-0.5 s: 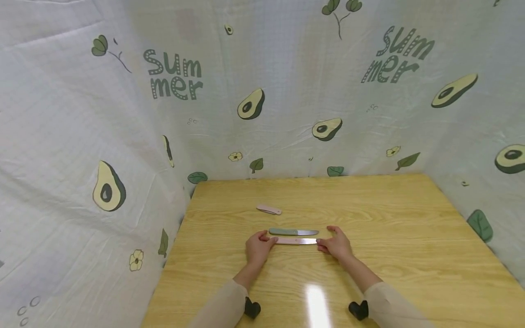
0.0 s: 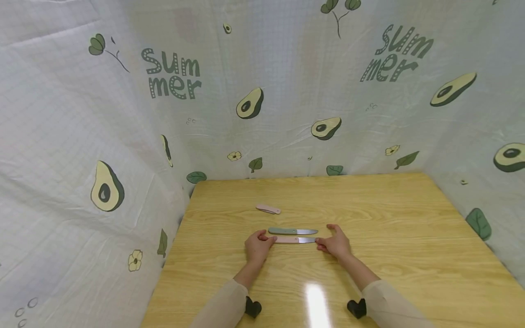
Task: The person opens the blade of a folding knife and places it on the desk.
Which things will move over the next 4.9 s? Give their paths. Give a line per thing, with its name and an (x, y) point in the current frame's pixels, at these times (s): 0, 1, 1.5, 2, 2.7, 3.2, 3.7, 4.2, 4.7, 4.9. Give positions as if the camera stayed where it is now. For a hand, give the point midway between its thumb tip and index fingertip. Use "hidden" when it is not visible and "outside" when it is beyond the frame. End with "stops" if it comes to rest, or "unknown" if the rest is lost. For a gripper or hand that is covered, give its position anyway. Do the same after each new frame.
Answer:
pink folding knife: (268, 209) (268, 209) (267, 210) (268, 212) (273, 214) (278, 215) (287, 220) (293, 222) stops
left hand: (273, 237) (254, 208) (260, 209) (259, 211) (263, 214) (269, 216) (276, 221) (284, 223) stops
right hand: (325, 236) (292, 207) (284, 210) (282, 210) (286, 211) (293, 210) (299, 215) (299, 224) stops

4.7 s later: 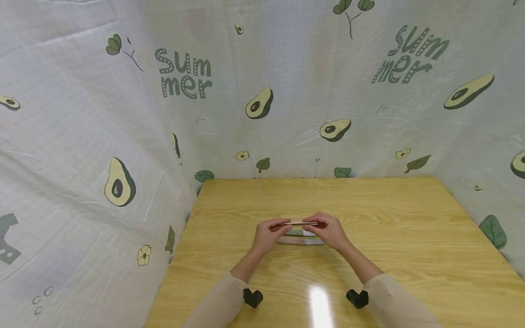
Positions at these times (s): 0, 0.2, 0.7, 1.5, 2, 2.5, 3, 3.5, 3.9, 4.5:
pink folding knife: (300, 223) (300, 224) (299, 230) (300, 233) (301, 239) (304, 239) (300, 232) (299, 225) (300, 225) (300, 219)
left hand: (293, 226) (293, 227) (296, 233) (294, 236) (293, 240) (294, 239) (284, 234) (281, 229) (281, 227) (280, 216)
right hand: (307, 227) (307, 228) (301, 232) (299, 229) (297, 234) (305, 227) (328, 224) (329, 228) (331, 222) (334, 214)

